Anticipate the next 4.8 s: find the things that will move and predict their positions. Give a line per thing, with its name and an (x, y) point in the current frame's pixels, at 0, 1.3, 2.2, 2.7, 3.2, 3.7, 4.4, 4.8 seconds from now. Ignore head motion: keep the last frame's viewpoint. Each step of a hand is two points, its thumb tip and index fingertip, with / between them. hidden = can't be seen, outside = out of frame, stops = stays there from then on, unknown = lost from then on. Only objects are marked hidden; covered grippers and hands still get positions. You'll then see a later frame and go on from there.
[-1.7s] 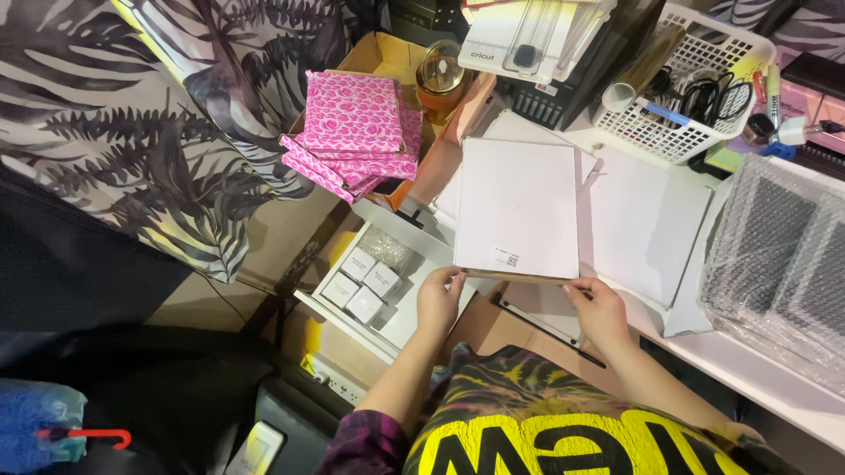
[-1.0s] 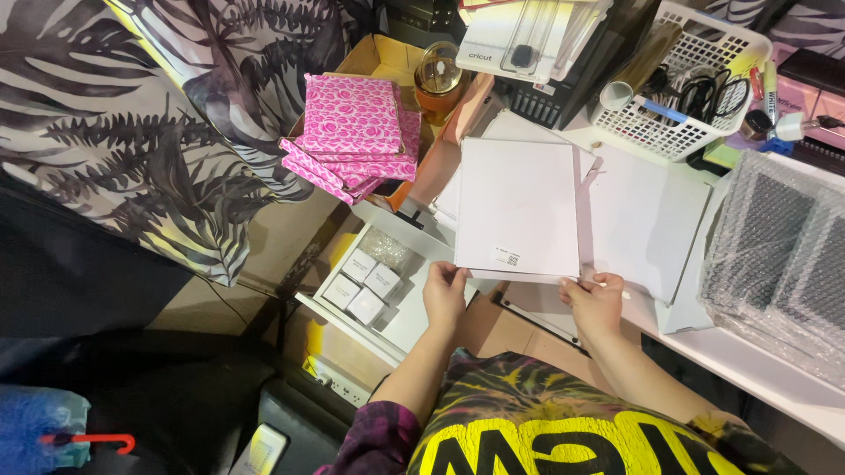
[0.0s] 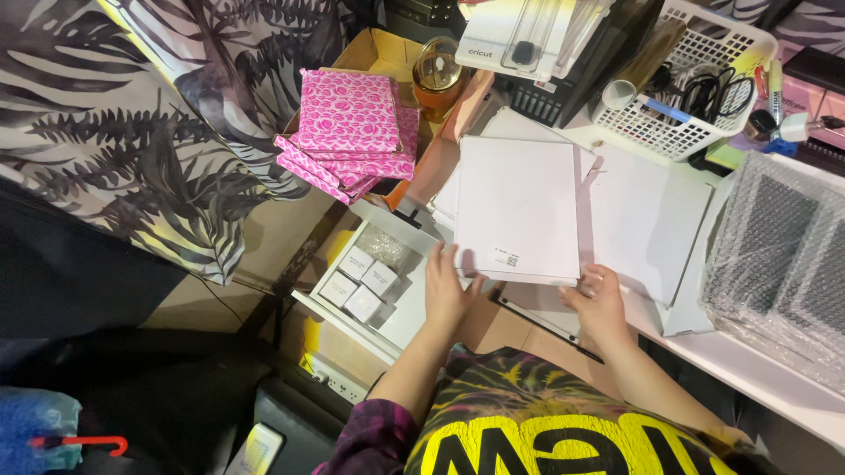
flat white box with label: (518, 208) (516, 208) (515, 207) (516, 207) (516, 206) (514, 203) (570, 219) (593, 148)
left hand: (484, 286)/(459, 254) (500, 294)/(492, 257) (497, 281)/(489, 255) (489, 287)/(486, 255) (490, 284)/(484, 246) (488, 280)/(479, 247) (569, 324)/(567, 281) (551, 254)/(557, 232)
right hand: (564, 296)/(592, 277) (523, 292)/(515, 285) (516, 287)/(519, 286) (526, 283)/(533, 269) (528, 283)/(536, 269) (524, 277)/(532, 269) (587, 261)/(601, 252) (658, 168)/(655, 156)

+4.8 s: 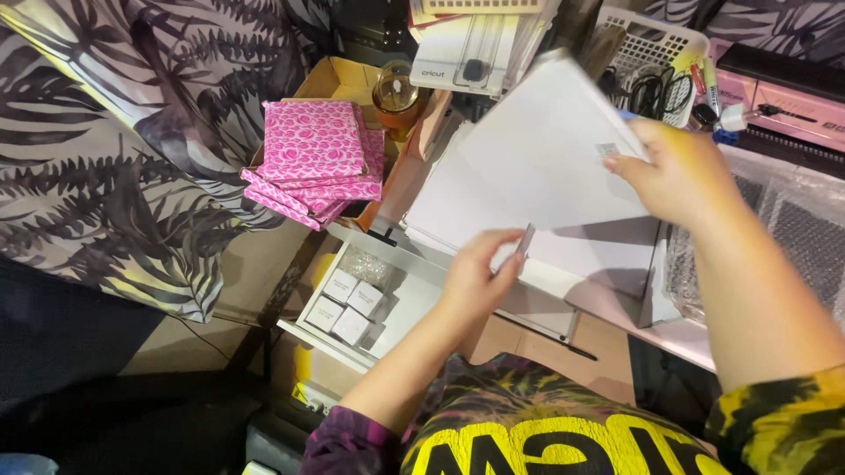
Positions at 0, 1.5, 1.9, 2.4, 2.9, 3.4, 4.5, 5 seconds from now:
flat white box with label: (548, 158) (557, 184) (518, 191) (494, 184) (495, 184) (498, 185) (492, 188) (489, 187)
left hand: (520, 264)/(524, 241) (525, 154)/(531, 134) (529, 152)/(462, 126) (513, 160)/(467, 115) (510, 163)/(459, 124) (507, 167)/(502, 164) (533, 182)/(506, 159) (535, 183)/(506, 160)
right hand: (610, 172)/(607, 161) (614, 168)/(608, 147) (559, 181)/(555, 174) (551, 162)/(546, 166) (558, 157)/(554, 168) (574, 179)/(553, 169) (537, 159)/(554, 156) (548, 170)/(541, 146)

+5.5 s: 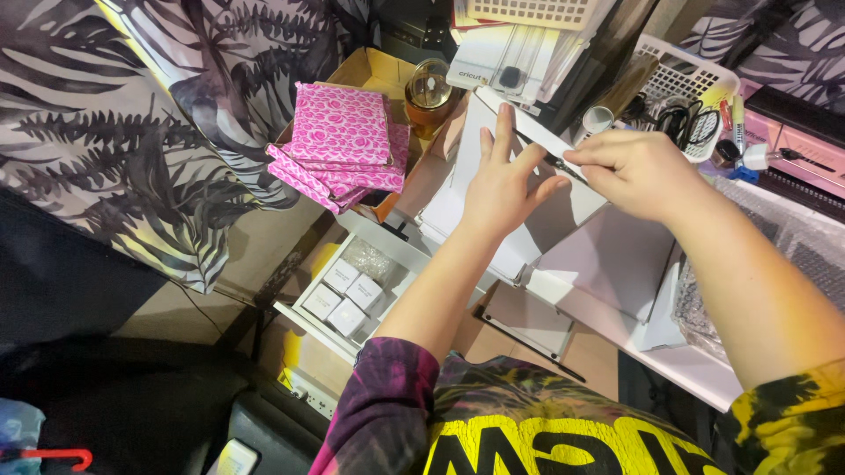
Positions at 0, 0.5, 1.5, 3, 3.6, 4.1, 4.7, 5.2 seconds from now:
flat white box with label: (522, 185) (523, 168) (518, 172) (519, 178) (519, 174) (527, 190) (479, 234) (493, 232)
left hand: (566, 188)/(541, 167) (583, 213)/(581, 197) (582, 200)/(584, 178) (571, 202)/(561, 153) (518, 158)/(508, 120) (507, 164)/(494, 120) (465, 258)/(462, 246) (460, 253)/(445, 259)
right hand: (586, 175)/(568, 167) (595, 172)/(586, 149) (588, 172)/(589, 165) (566, 191)/(569, 174) (560, 188)/(563, 166) (560, 211)/(577, 183) (550, 266)/(542, 247) (600, 290)/(610, 268)

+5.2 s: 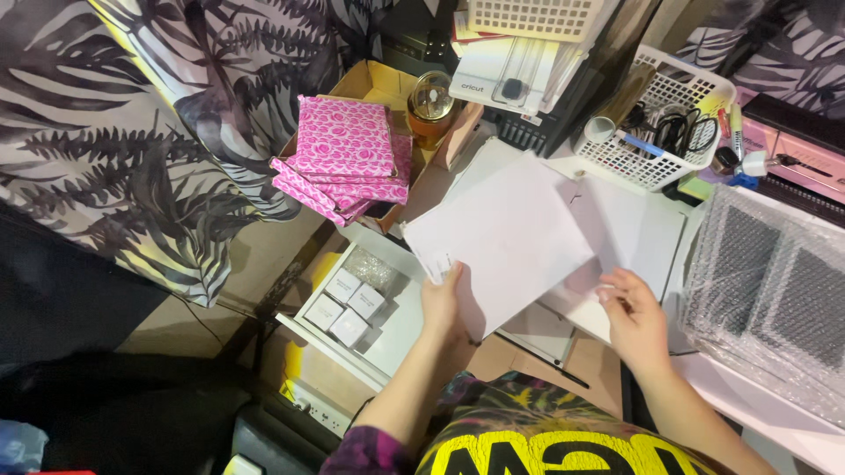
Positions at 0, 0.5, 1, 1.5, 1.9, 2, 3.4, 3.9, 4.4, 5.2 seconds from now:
flat white box with label: (499, 243) (514, 214) (496, 246) (510, 239) (543, 235) (542, 237) (431, 428) (417, 373) (418, 338) (425, 319)
stack of flat white boxes: (486, 174) (486, 174) (522, 231) (494, 217) (515, 232) (512, 234) (376, 443) (370, 385) (383, 356) (401, 344)
left hand: (467, 265)/(451, 270) (467, 261)/(464, 266) (473, 286)/(443, 288) (473, 297)/(441, 279) (494, 302)/(461, 266) (502, 307)/(454, 265) (395, 460)/(388, 459) (367, 386)/(371, 398) (413, 348)/(398, 356) (421, 331)/(414, 334)
right hand: (608, 300)/(617, 278) (604, 356)/(600, 343) (573, 295)/(569, 279) (580, 177)/(545, 179) (622, 180)/(570, 166) (620, 176)/(566, 168) (479, 406)/(495, 407) (470, 381)/(464, 384) (447, 357)/(443, 356) (443, 335)/(443, 330)

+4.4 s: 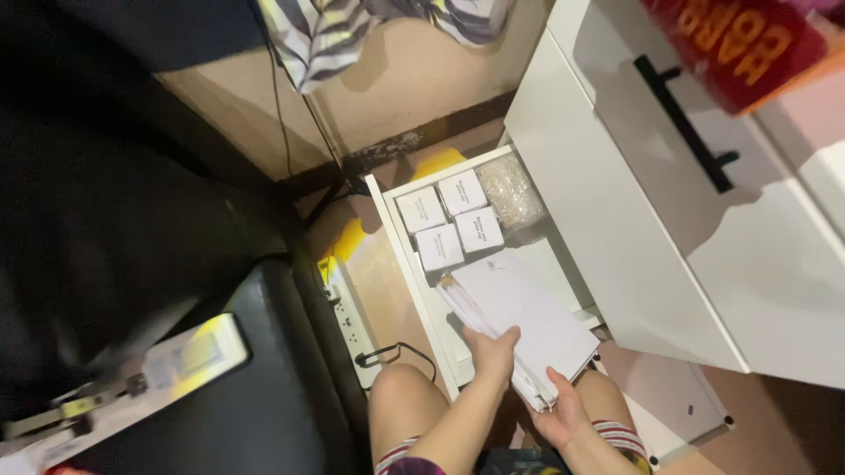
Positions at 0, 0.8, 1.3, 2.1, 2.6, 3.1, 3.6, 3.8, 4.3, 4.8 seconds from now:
flat white box with label: (522, 323) (536, 303) (534, 292) (526, 292) (517, 317) (509, 304) (510, 297) (510, 296) (515, 294) (526, 291)
stack of flat white boxes: (508, 335) (526, 312) (528, 301) (520, 301) (515, 327) (510, 314) (513, 306) (512, 303) (516, 300) (526, 297)
left hand: (516, 337)/(481, 329) (521, 313)/(505, 310) (513, 294)/(500, 293) (512, 299)/(498, 309) (511, 340)/(510, 341) (531, 334)/(534, 332) (542, 315)/(561, 325) (508, 312)/(502, 313) (496, 308)/(491, 312) (493, 291)/(493, 284)
right hand: (547, 377)/(537, 369) (554, 340)/(553, 332) (544, 331)/(541, 358) (563, 334)/(557, 356) (561, 351)/(571, 353) (564, 329)/(577, 318) (563, 345)/(570, 333) (556, 347)/(571, 333) (553, 357)/(572, 333) (551, 357)/(562, 333)

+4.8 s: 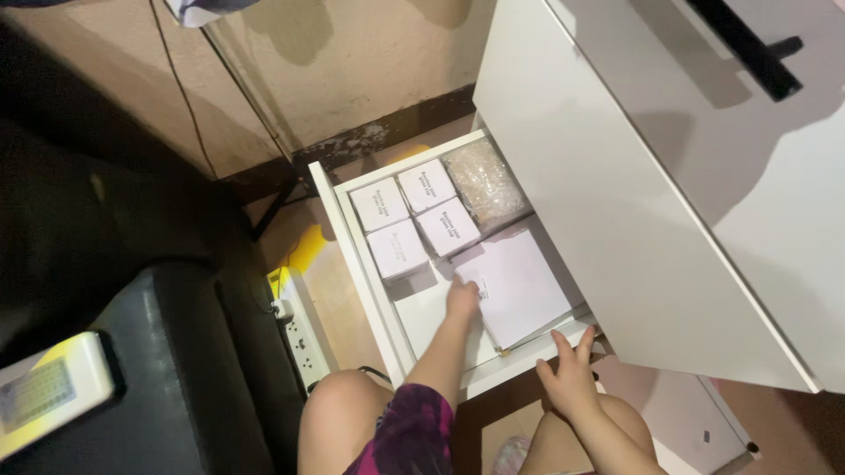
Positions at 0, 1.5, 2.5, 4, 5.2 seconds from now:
flat white box with label: (512, 289) (519, 285) (528, 301) stops
stack of flat white boxes: (512, 297) (519, 291) (527, 308) stops
left hand: (475, 290)/(475, 283) (523, 332)/(499, 332) (472, 253)/(478, 255) unknown
right hand: (543, 369)/(556, 340) (531, 366)/(543, 344) (533, 363)/(546, 341) outside unknown

